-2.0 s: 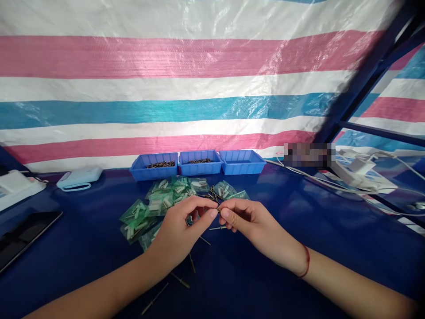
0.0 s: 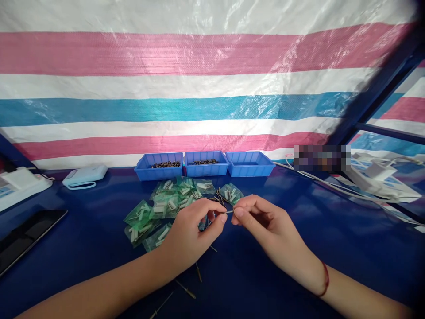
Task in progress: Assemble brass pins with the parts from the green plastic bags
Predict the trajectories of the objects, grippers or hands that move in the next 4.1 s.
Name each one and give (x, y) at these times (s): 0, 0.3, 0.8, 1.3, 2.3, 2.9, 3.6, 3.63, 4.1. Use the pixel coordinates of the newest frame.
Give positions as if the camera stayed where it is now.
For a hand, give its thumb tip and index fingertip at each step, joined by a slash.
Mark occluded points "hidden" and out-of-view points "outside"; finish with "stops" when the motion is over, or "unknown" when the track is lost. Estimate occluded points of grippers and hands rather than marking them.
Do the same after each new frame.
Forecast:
brass pin: hidden (211, 235) (210, 239) (231, 208) (233, 209) (231, 207) (232, 208) (232, 208) (235, 214)
left hand: (221, 214)/(226, 216) (205, 164)/(208, 165) (209, 192)/(213, 188) (223, 212)/(227, 204) (225, 212)/(228, 203) (225, 211)/(226, 209) (223, 210)/(227, 208) (224, 210)/(227, 209) (230, 218)/(233, 221)
right hand: (235, 209)/(236, 215) (218, 243)/(214, 224) (218, 239)/(213, 242) (236, 211)/(232, 214) (239, 208)/(238, 202) (238, 209)/(235, 206) (239, 207)/(230, 216) (239, 207)/(230, 216) (239, 209)/(236, 212)

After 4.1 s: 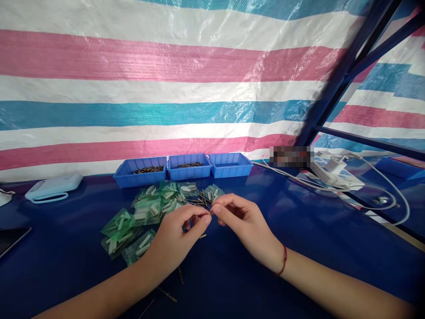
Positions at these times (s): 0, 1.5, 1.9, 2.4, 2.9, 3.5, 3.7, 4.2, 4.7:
brass pin: (211, 213) (209, 213) (213, 213) (210, 223) hidden hidden hidden hidden hidden
brass pin: hidden hidden hidden hidden (208, 218) (207, 209) stops
left hand: (207, 217)/(211, 220) (204, 227)/(210, 217) (201, 225)/(209, 221) (205, 225)/(210, 230) (193, 173)/(192, 166) (203, 211)/(207, 207) (202, 211)/(204, 209) (200, 210)/(208, 207) (201, 211)/(208, 210)
right hand: (213, 207)/(212, 211) (217, 202)/(214, 206) (217, 200)/(217, 206) (213, 212)/(214, 213) (215, 222)/(215, 226) (209, 213)/(205, 211) (208, 214)/(207, 209) (208, 213)/(204, 220) (207, 212)/(203, 225)

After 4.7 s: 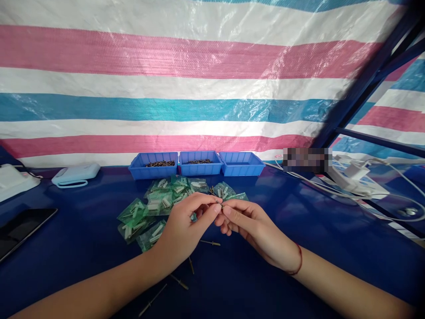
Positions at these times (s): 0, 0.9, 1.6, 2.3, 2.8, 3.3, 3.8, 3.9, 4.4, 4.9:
brass pin: (212, 243) (212, 243) (217, 218) (216, 216) hidden hidden hidden hidden hidden hidden
left hand: (216, 206)/(222, 206) (207, 161)/(208, 160) (210, 219)/(213, 215) (208, 219)/(213, 222) (200, 164)/(200, 158) (201, 207)/(208, 206) (204, 210)/(211, 212) (204, 211)/(212, 213) (211, 215)/(216, 214) (208, 207)/(209, 211)
right hand: (223, 208)/(217, 220) (218, 244)/(214, 229) (219, 221)/(213, 230) (221, 214)/(220, 217) (212, 223)/(204, 213) (215, 223)/(208, 217) (217, 222)/(214, 226) (216, 224)/(214, 228) (222, 213)/(216, 218) (217, 215)/(214, 222)

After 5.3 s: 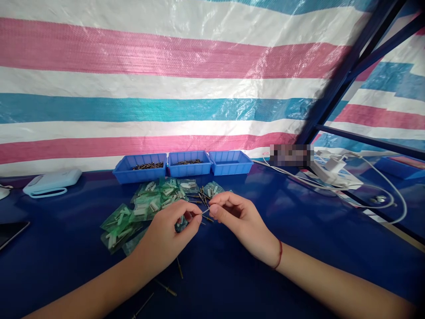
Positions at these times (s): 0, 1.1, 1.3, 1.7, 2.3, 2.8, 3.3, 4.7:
brass pin: (207, 219) (207, 219) (207, 219) (207, 219) (199, 219) (194, 220) (209, 202) hidden
left hand: (197, 217)/(202, 220) (187, 160)/(187, 159) (191, 173)/(191, 164) (194, 214)/(201, 207) (200, 216)/(205, 216) (187, 167)/(187, 159) (206, 206)/(212, 203) (204, 194)/(205, 201)
right hand: (210, 209)/(209, 208) (213, 207)/(210, 203) (210, 217)/(208, 213) (207, 212)/(204, 218) (210, 213)/(209, 209) (201, 222)/(198, 223) (212, 207)/(210, 210) (217, 200)/(213, 189)

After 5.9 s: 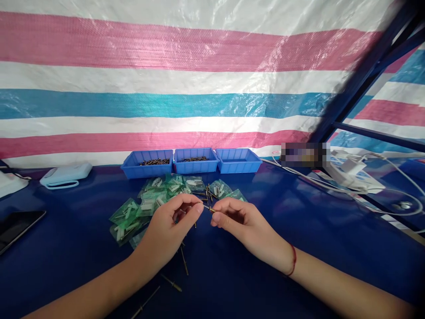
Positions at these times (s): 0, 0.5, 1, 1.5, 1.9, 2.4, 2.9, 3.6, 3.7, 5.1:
brass pin: hidden hidden hidden hidden (209, 203) (201, 218) (202, 219) hidden hidden hidden
left hand: (202, 205)/(202, 207) (202, 211)/(203, 212) (200, 215)/(202, 221) (196, 167)/(195, 173) (195, 178)/(200, 177) (195, 222)/(201, 212) (197, 221)/(198, 222) (191, 158)/(194, 158) (192, 153)/(194, 151) (203, 215)/(207, 214)
right hand: (212, 216)/(213, 217) (210, 215)/(208, 219) (214, 211)/(213, 216) (220, 203)/(211, 194) (214, 207)/(209, 207) (207, 218)/(203, 213) (203, 225)/(202, 224) (218, 199)/(213, 192) (218, 200)/(213, 191) (214, 209)/(212, 223)

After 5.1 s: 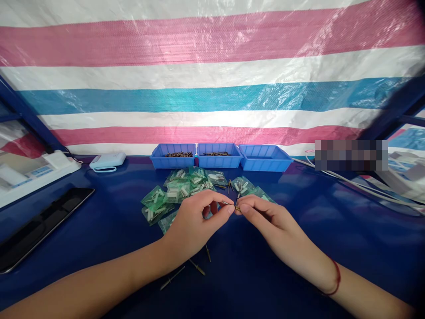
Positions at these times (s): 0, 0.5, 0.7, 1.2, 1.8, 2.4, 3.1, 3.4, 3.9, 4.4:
brass pin: (236, 207) (226, 172) hidden hidden hidden hidden hidden hidden hidden hidden
brass pin: hidden (238, 203) (238, 203) (234, 208) (231, 210) (237, 209) hidden hidden hidden hidden
brass pin: hidden hidden hidden hidden hidden hidden (220, 198) (220, 198) (220, 198) (229, 209)
left hand: (229, 208)/(233, 208) (223, 176)/(225, 178) (224, 149)/(224, 147) (229, 211)/(232, 211) (226, 208)/(226, 209) (224, 214)/(229, 215) (211, 173)/(215, 170) (206, 195)/(212, 194) (217, 211)/(224, 209) (220, 216)/(227, 213)
right hand: (241, 204)/(238, 218) (245, 203)/(231, 192) (245, 202)/(235, 201) (239, 210)/(231, 207) (234, 214)/(231, 216) (239, 213)/(236, 210) (238, 206)/(224, 200) (232, 204)/(225, 196) (244, 209)/(223, 202) (236, 206)/(233, 205)

